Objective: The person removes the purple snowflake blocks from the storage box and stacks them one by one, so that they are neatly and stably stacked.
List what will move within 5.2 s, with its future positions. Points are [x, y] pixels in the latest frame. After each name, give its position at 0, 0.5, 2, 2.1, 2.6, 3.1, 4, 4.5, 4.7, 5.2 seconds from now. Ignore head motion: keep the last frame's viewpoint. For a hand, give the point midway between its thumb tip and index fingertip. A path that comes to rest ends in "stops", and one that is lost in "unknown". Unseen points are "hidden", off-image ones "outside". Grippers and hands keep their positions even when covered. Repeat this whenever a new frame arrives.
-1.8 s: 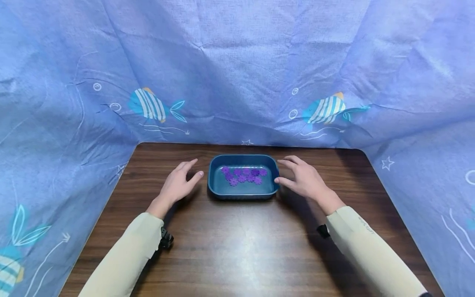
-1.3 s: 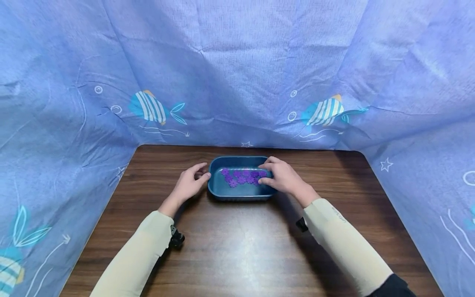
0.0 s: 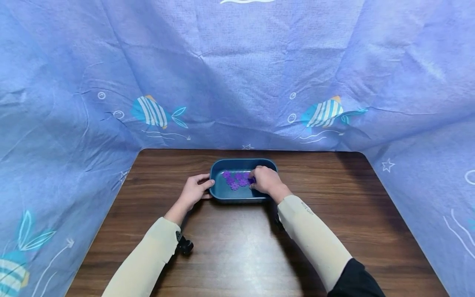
purple snowflake block: [251, 181] [251, 180] [250, 177] [251, 176] [265, 171] [284, 172] [299, 184] stops
right hand: [249, 184] [249, 185] [250, 177] [251, 176] [265, 171] [286, 174] [302, 185] [302, 185] [302, 185] [302, 181]

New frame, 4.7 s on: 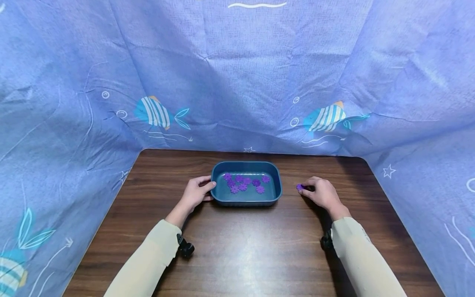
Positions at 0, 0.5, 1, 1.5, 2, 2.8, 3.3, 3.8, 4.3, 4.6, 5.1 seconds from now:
right hand: [303, 189] [303, 185] [289, 174] [263, 175] [249, 183] [241, 189] [241, 190] [240, 190] [242, 187] [243, 186] [246, 183]

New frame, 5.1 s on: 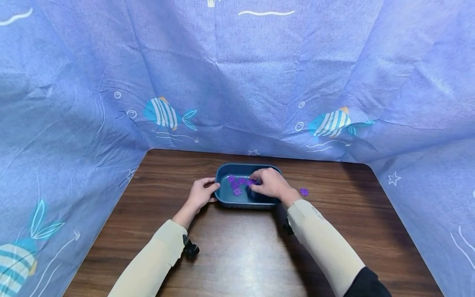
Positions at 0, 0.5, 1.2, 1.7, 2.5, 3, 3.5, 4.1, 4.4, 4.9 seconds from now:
purple snowflake block: [251, 183] [256, 178] [269, 173] [285, 173] [304, 188] [304, 191] stops
right hand: [250, 184] [255, 179] [269, 175] [286, 175] [307, 188] [307, 192] stops

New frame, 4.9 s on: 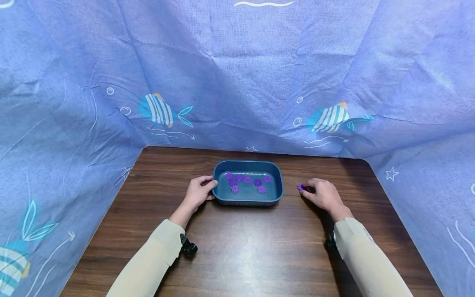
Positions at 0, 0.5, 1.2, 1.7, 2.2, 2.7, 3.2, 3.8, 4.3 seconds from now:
right hand: [304, 190] [304, 187] [279, 173] [258, 176] [247, 181] stops

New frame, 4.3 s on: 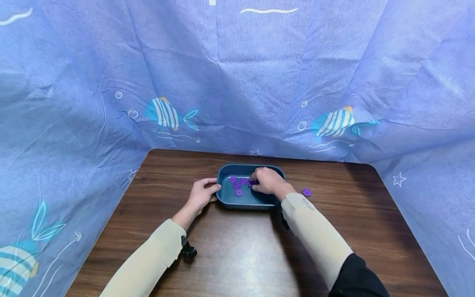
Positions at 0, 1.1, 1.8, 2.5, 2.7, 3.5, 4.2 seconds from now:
purple snowflake block: [252, 183] [262, 176] [285, 173] [302, 184] [305, 187] [306, 192] [306, 191]
right hand: [251, 185] [261, 177] [286, 174] [305, 185] [307, 188] [310, 194] [309, 193]

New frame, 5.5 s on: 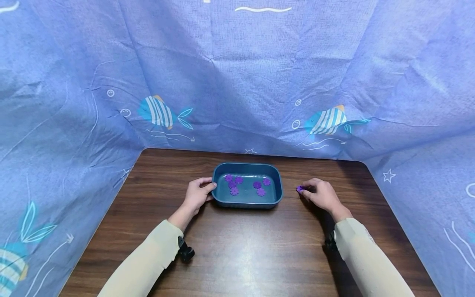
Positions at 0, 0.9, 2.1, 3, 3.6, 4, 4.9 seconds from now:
right hand: [304, 189] [281, 172] [254, 182] [256, 189] [254, 185] [253, 186] [257, 183]

